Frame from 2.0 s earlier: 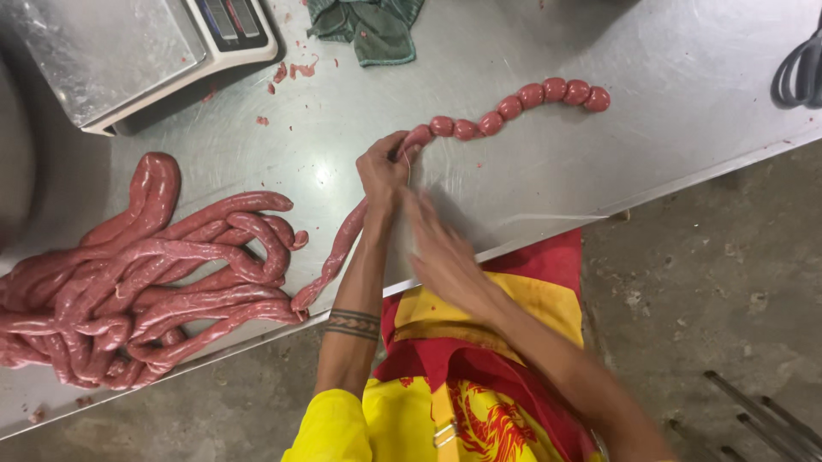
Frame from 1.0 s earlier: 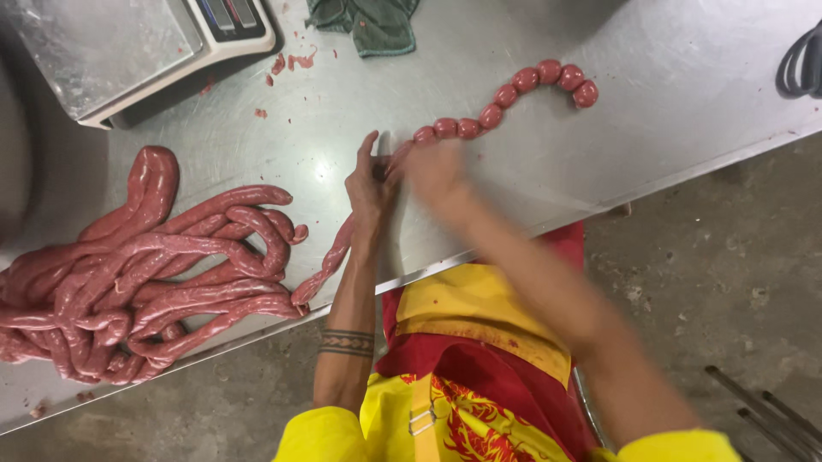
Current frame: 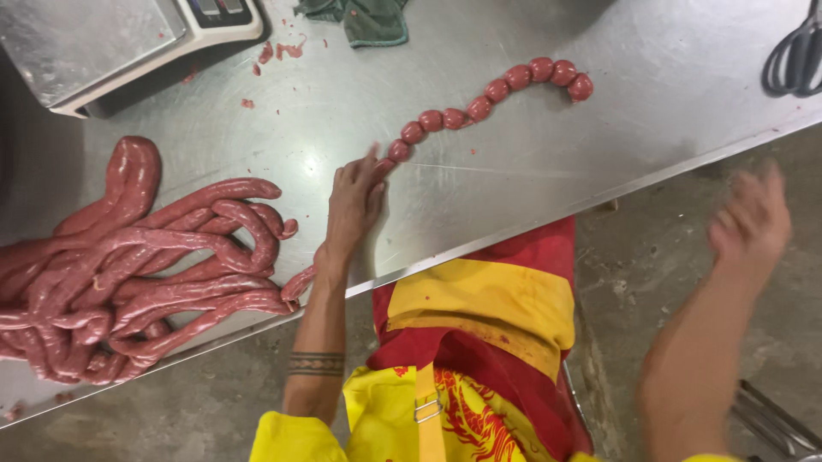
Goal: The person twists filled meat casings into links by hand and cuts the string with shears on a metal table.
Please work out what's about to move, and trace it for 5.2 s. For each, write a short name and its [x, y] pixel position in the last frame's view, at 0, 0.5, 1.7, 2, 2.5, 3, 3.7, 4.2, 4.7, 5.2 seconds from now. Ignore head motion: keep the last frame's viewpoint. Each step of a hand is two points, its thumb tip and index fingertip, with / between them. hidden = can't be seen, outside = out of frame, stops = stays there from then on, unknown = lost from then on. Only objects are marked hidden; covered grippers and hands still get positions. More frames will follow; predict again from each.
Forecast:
chain of small round sausage links: [473, 112] [464, 125] [463, 131] [461, 137] [467, 136] [467, 137] [466, 131] [480, 132] [487, 124] [474, 132]
thin white string: [514, 175] [502, 241] [573, 324] [593, 347] [521, 171] [569, 289] [552, 221] [579, 284] [503, 160] [570, 290]
left hand: [385, 191]/[382, 148] [381, 175]/[371, 163] [368, 197]/[357, 189] [378, 214]/[385, 206] [374, 214]/[368, 209] [383, 200]/[381, 205] [367, 175]/[363, 161] [369, 177]/[387, 156] [356, 193]/[341, 166] [365, 184]/[359, 159]
right hand: [772, 189]/[772, 174] [518, 330]/[503, 297] [519, 334]/[510, 298] [689, 437]/[688, 411] [596, 99]/[624, 57] [703, 364]/[698, 358] [548, 79]/[567, 44] [687, 373]/[685, 379] [537, 120]/[546, 96] [688, 368]/[683, 352]

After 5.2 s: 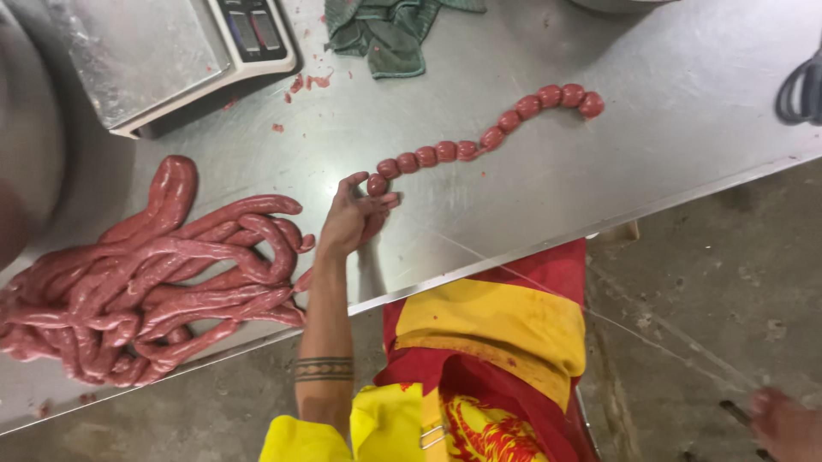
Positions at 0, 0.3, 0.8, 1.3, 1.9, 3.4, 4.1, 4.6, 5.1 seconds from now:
long filled sausage casing: hidden hidden hidden hidden [305, 277] [340, 286] [431, 196] [483, 162] [482, 225]
dark-handled shears: [803, 87] [803, 87] [803, 87] [615, 169] [395, 265] hidden hidden outside outside
thin white string: [578, 305] [607, 354] [539, 224] [539, 224] [539, 224] [539, 224] [530, 224] [688, 306] [602, 284]
left hand: [374, 197]/[368, 175] [375, 195]/[373, 187] [377, 230]/[371, 227] [360, 251]/[363, 249] [359, 248]/[357, 246] [337, 302]/[317, 291] [594, 98]/[564, 82] [464, 197]/[457, 183] [455, 244]/[455, 257]
right hand: [704, 387]/[699, 371] [697, 394]/[688, 379] [753, 72]/[764, 65] unknown

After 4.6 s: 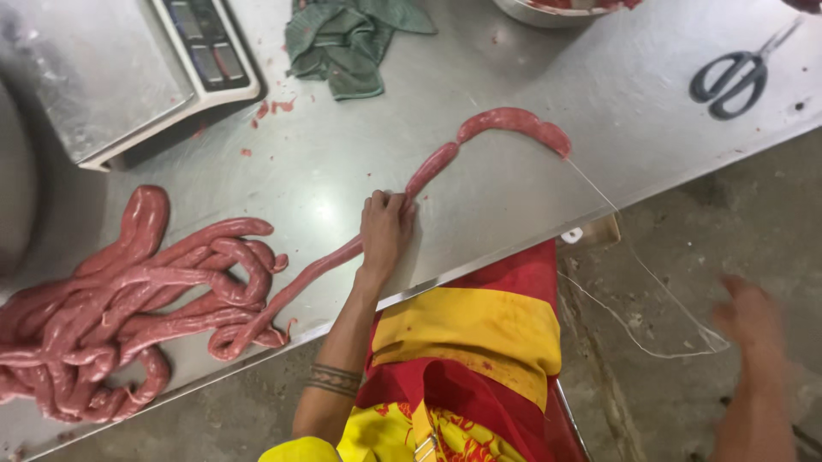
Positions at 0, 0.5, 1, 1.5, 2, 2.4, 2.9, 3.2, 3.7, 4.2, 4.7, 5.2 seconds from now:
long filled sausage casing: [430, 168] [431, 229] [367, 161] stops
thin white string: [668, 295] [579, 279] [477, 260] [493, 240] [492, 253] [507, 225] [481, 277] [506, 275] [502, 244] [525, 258] [506, 263] [494, 236]
left hand: [416, 204]/[407, 191] [401, 250]/[405, 264] [460, 233]/[472, 221] [466, 214]/[444, 205] [449, 223]/[441, 220] [437, 238]/[427, 239] [423, 283]/[442, 266] [419, 250]/[403, 236] [420, 246]/[422, 248] [416, 283]/[431, 256] [421, 247]/[418, 245] [422, 252]/[424, 262]
right hand: [705, 291]/[704, 269] [504, 146]/[513, 134] [502, 304]/[491, 301] [540, 231]/[527, 224] [559, 296]/[529, 272] [584, 255]/[563, 241] [474, 314]/[464, 316] [435, 284]/[428, 262] [585, 261]/[569, 256] [496, 307]/[477, 301] [453, 290]/[449, 264] [558, 271]/[538, 256]

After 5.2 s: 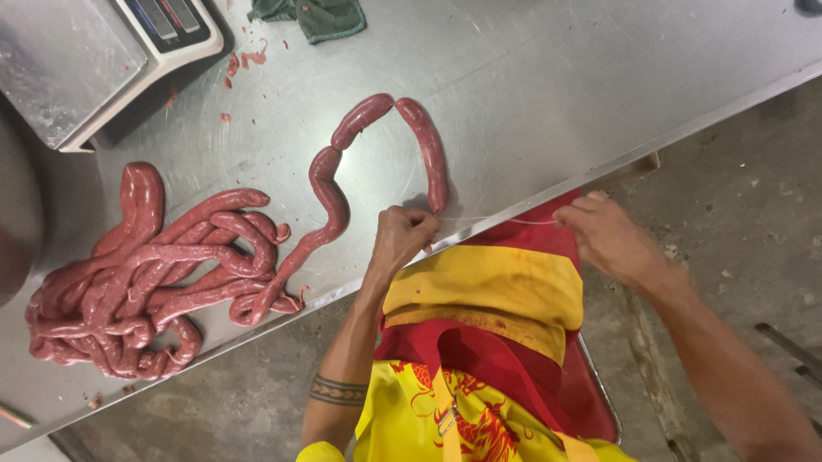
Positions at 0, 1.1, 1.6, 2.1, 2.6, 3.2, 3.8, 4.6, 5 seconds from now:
long filled sausage casing: [360, 118] [358, 117] [366, 113] [349, 119] [356, 107] [373, 199] [415, 124] [394, 122] [420, 198]
dark-handled shears: [809, 6] outside [460, 283] [490, 213] hidden hidden outside hidden hidden
thin white string: [507, 219] [537, 187] [477, 220] [371, 238] [371, 238] [523, 243] hidden hidden [524, 229]
left hand: [433, 221]/[436, 231] [414, 223]/[410, 218] [413, 226]/[412, 220] [353, 212]/[353, 203] [352, 175]/[318, 162] [274, 252]/[273, 225] [401, 140]/[390, 142] [360, 185]/[363, 196] [352, 196]/[364, 201]
right hand: [588, 236]/[565, 219] outside [503, 261]/[484, 294] [514, 203]/[507, 216] outside [552, 117]/[542, 127] [524, 119]/[539, 105] [508, 100]/[522, 81] [571, 166]/[547, 170]

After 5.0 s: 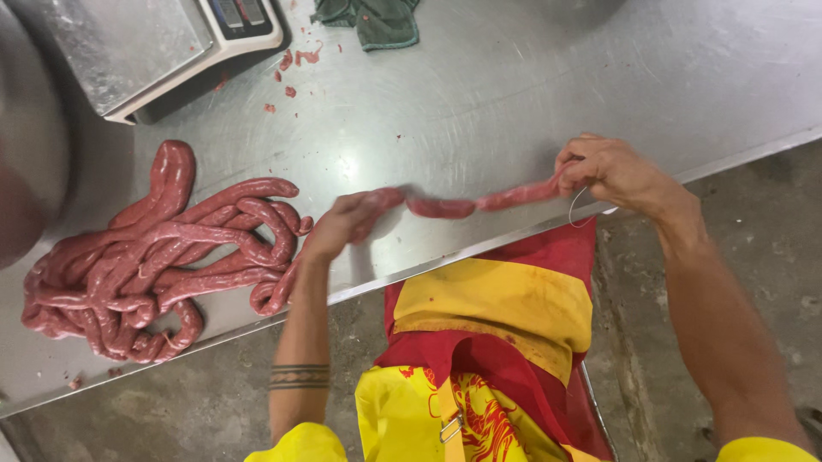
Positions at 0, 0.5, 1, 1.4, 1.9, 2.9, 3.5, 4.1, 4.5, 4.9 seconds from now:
long filled sausage casing: [439, 207] [416, 177] [436, 119] [445, 174] [433, 141] [440, 124] [439, 143] [448, 135] [446, 138] [438, 135]
thin white string: [573, 209] [572, 201] [571, 194] [575, 197] [574, 198] [598, 193] [612, 141] [633, 152] [628, 163] [622, 170]
left hand: [374, 198]/[382, 205] [342, 231]/[347, 223] [371, 148]/[350, 120] [434, 173]/[428, 177] [377, 233]/[365, 202] [325, 227]/[326, 224] [364, 178]/[355, 166] outside unknown
right hand: [585, 192]/[564, 193] [544, 194]/[544, 171] [574, 147]/[576, 114] [555, 122]/[553, 98] [565, 120]/[568, 98] [588, 104]/[588, 84] [587, 87]/[584, 74] [590, 93]/[597, 73] [589, 90]/[595, 72] [576, 81]/[585, 68]

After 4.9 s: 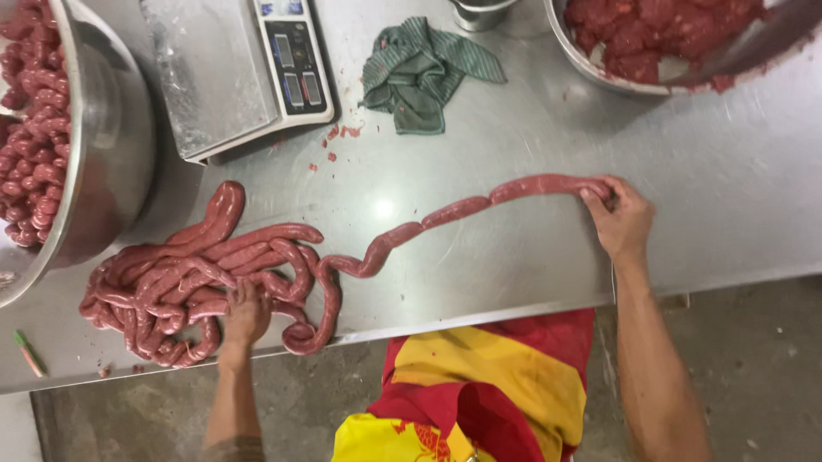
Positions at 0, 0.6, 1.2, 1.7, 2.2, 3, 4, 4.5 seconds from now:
long filled sausage casing: [453, 210] [467, 206] [459, 217] [457, 211] [455, 216] [463, 208] [442, 216] [437, 225]
thin white string: [613, 280] [610, 272] [606, 257] [606, 257] [611, 282] [608, 255] [664, 308] [673, 260]
left hand: [276, 285]/[268, 266] [557, 218]/[558, 173] [361, 286]/[358, 270] [358, 282]/[360, 261] [330, 294]/[325, 283] [439, 234]/[424, 213] [569, 191]/[579, 148] [555, 189]/[560, 150]
right hand: [586, 186]/[595, 176] [600, 186]/[606, 176] [334, 292]/[335, 251] [475, 199]/[483, 161] [597, 189]/[591, 166] [603, 189]/[622, 153] outside [574, 215]/[594, 170]

